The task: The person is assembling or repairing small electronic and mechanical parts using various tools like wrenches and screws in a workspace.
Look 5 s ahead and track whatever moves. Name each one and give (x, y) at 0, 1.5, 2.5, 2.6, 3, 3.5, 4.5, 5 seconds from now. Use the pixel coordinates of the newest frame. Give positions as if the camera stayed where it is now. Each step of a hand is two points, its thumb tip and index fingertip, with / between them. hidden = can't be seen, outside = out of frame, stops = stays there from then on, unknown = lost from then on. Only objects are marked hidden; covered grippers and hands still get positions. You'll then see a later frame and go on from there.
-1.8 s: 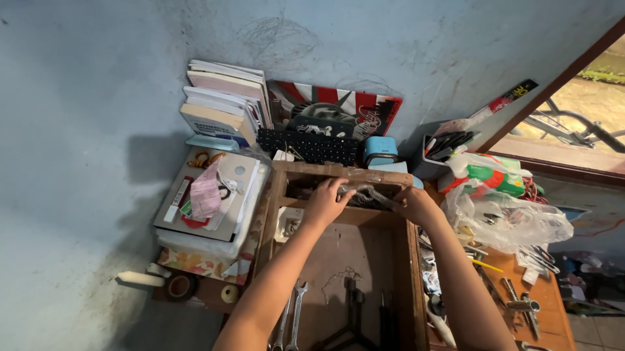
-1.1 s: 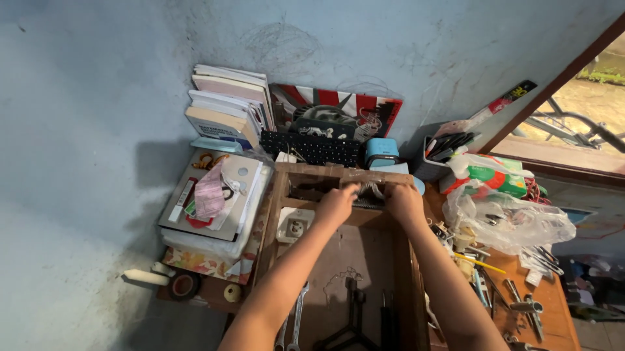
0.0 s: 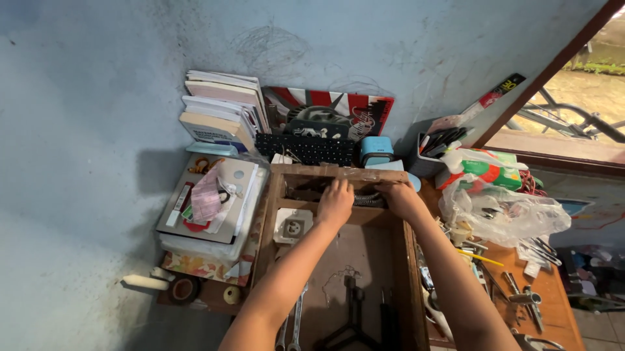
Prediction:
coiled metal spring: (366, 198) (355, 205) stops
thin bent wire: (340, 274) (340, 274) (355, 312) (355, 335) (350, 350) (348, 350) (335, 345) (335, 345)
left hand: (345, 196)/(346, 189) (365, 250)/(363, 244) (346, 320)/(348, 320) (345, 335)/(347, 334) (338, 348)/(345, 345) (337, 345)/(342, 346) (342, 335)/(349, 328) (381, 322)/(387, 319)
right hand: (384, 193)/(374, 186) (395, 250)/(382, 239) (362, 338)/(360, 332) (364, 347)/(361, 340) outside outside (367, 350)/(369, 343) (416, 349)/(413, 341)

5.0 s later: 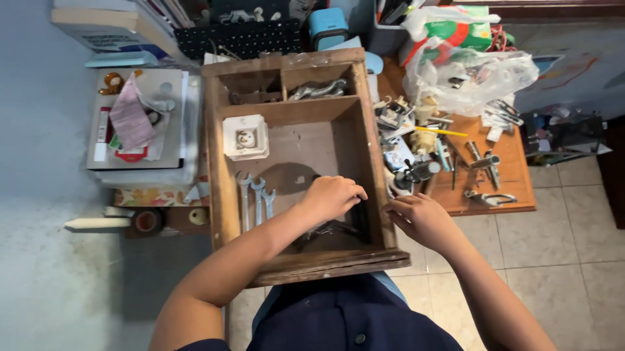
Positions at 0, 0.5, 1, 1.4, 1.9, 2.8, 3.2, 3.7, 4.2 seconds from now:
metal tube socket wrench: (484, 163) (484, 163) (484, 163) (483, 162) (487, 155) (376, 211) (341, 240) (325, 244) (324, 249)
left hand: (357, 202)/(363, 199) (404, 182)/(408, 183) (438, 175)/(441, 176) (441, 178)/(444, 177) (448, 176)/(450, 176) (318, 214)/(322, 206) (295, 232)/(299, 221) (296, 234)/(303, 230) (296, 239)/(299, 238)
right hand: (391, 218)/(387, 212) (440, 197)/(436, 192) (491, 167)/(489, 157) (485, 168)/(481, 155) (499, 163)/(497, 146) (387, 218)/(381, 203) (338, 250)/(336, 238) (335, 247)/(330, 238) (331, 245)/(325, 244)

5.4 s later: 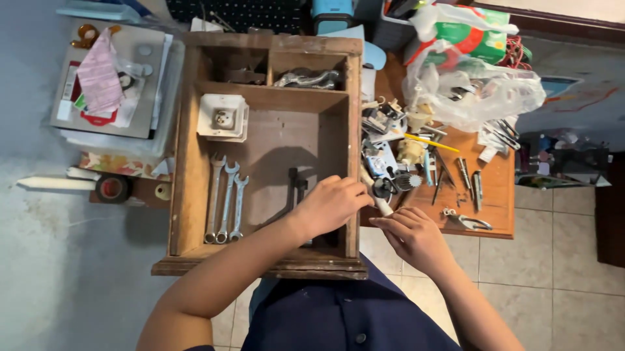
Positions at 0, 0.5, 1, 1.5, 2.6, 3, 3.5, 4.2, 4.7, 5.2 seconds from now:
round white lamp holder: (389, 113) (389, 113) (389, 113) (389, 113) (401, 116) (406, 112) (416, 99) (408, 111) (409, 110) (389, 96)
left hand: (354, 206)/(368, 204) (397, 197)/(406, 195) (419, 189)/(425, 188) (391, 155)/(399, 149) (385, 102)/(387, 96) (386, 111)/(392, 101) (386, 108)/(401, 78) (384, 128)/(386, 120) (392, 134)/(400, 101) (330, 146)/(333, 119)
right hand: (384, 231)/(376, 219) (426, 222)/(420, 212) (457, 211)/(450, 202) (460, 163)/(454, 157) (411, 115)/(411, 107) (417, 101)/(419, 100) (435, 81)/(430, 81) (416, 101)/(419, 97) (419, 104)/(414, 99) (404, 94)/(400, 86)

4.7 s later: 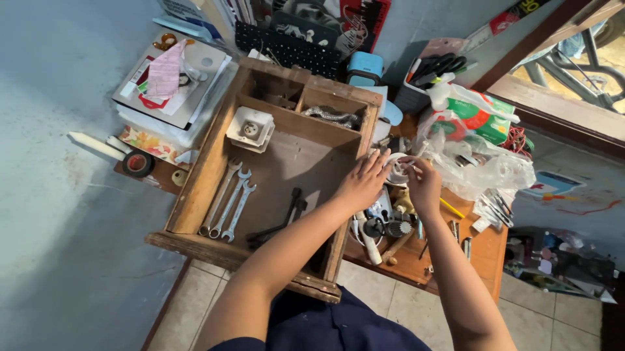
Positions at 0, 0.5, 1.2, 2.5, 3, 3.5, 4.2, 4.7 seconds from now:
round white lamp holder: (397, 168) (373, 149) (282, 150) (274, 149) stops
left hand: (379, 185)/(391, 158) (316, 181)/(325, 158) (260, 178)/(264, 173) (252, 163)/(266, 140) (290, 162)/(299, 151) (342, 171)/(353, 161) (361, 189)/(358, 180) (365, 183)/(363, 169)
right hand: (405, 164)/(402, 158) (385, 149)/(383, 142) (284, 146)/(282, 138) (285, 149)/(287, 141) (333, 163)/(332, 157) (386, 160)/(384, 154) (387, 183)/(388, 171) (394, 170)/(396, 169)

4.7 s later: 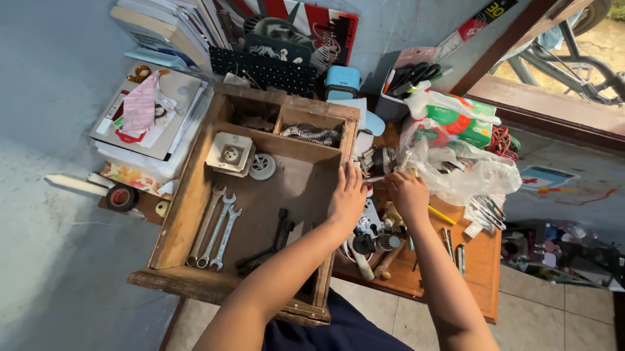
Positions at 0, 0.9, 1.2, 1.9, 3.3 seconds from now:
grey metal plate component: (368, 217) (368, 217) (368, 217) (371, 219) (389, 182)
left hand: (358, 195)/(355, 181) (357, 196)/(353, 189) (356, 198)/(350, 192) (358, 193)/(359, 181) (368, 198)/(367, 173)
right hand: (386, 180)/(388, 179) (383, 209)/(375, 195) (380, 209)/(375, 195) (369, 214)/(379, 211) (401, 178)/(407, 180)

